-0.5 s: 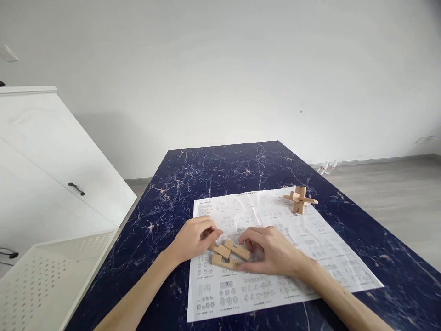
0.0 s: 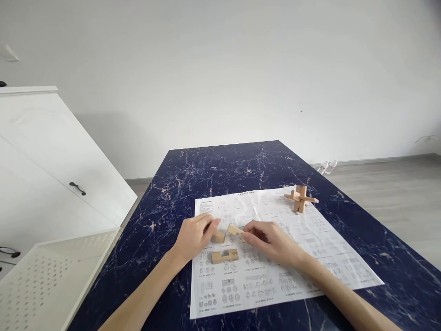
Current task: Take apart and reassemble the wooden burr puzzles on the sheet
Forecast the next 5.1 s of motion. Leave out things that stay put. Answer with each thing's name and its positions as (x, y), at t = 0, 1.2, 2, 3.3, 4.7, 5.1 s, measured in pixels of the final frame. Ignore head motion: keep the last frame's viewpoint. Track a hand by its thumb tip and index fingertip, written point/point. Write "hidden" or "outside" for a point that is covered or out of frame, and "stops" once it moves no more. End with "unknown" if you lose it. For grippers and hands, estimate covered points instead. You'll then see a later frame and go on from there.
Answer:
notched wooden puzzle piece: (238, 232) (245, 220) (250, 217) (253, 251) (260, 212) (256, 230)
notched wooden puzzle piece: (225, 257) (225, 257) (228, 257) (232, 233) (241, 232) (238, 232)
notched wooden puzzle piece: (217, 236) (222, 227) hidden hidden hidden hidden
left hand: (219, 219)/(207, 234) (229, 228)/(230, 219) (247, 273)/(239, 256) (229, 227)/(230, 222) (233, 229)/(230, 241) (236, 231)/(235, 241)
right hand: (243, 234)/(246, 242) (250, 218)/(255, 234) (256, 215)/(261, 231) (258, 247)/(257, 267) (265, 207)/(265, 221) (261, 230)/(243, 226)

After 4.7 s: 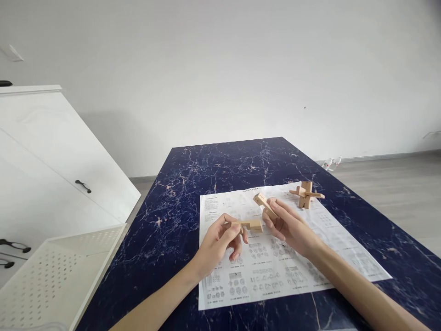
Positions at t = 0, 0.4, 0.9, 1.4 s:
notched wooden puzzle piece: (265, 207) (262, 224) (259, 217) (251, 213)
left hand: (239, 223)/(236, 234) (242, 225)/(241, 235) (253, 236)/(256, 232) (249, 231)/(253, 226)
right hand: (271, 202)/(271, 215) (267, 223)/(248, 220) (262, 212)/(263, 228) (259, 219)/(252, 222)

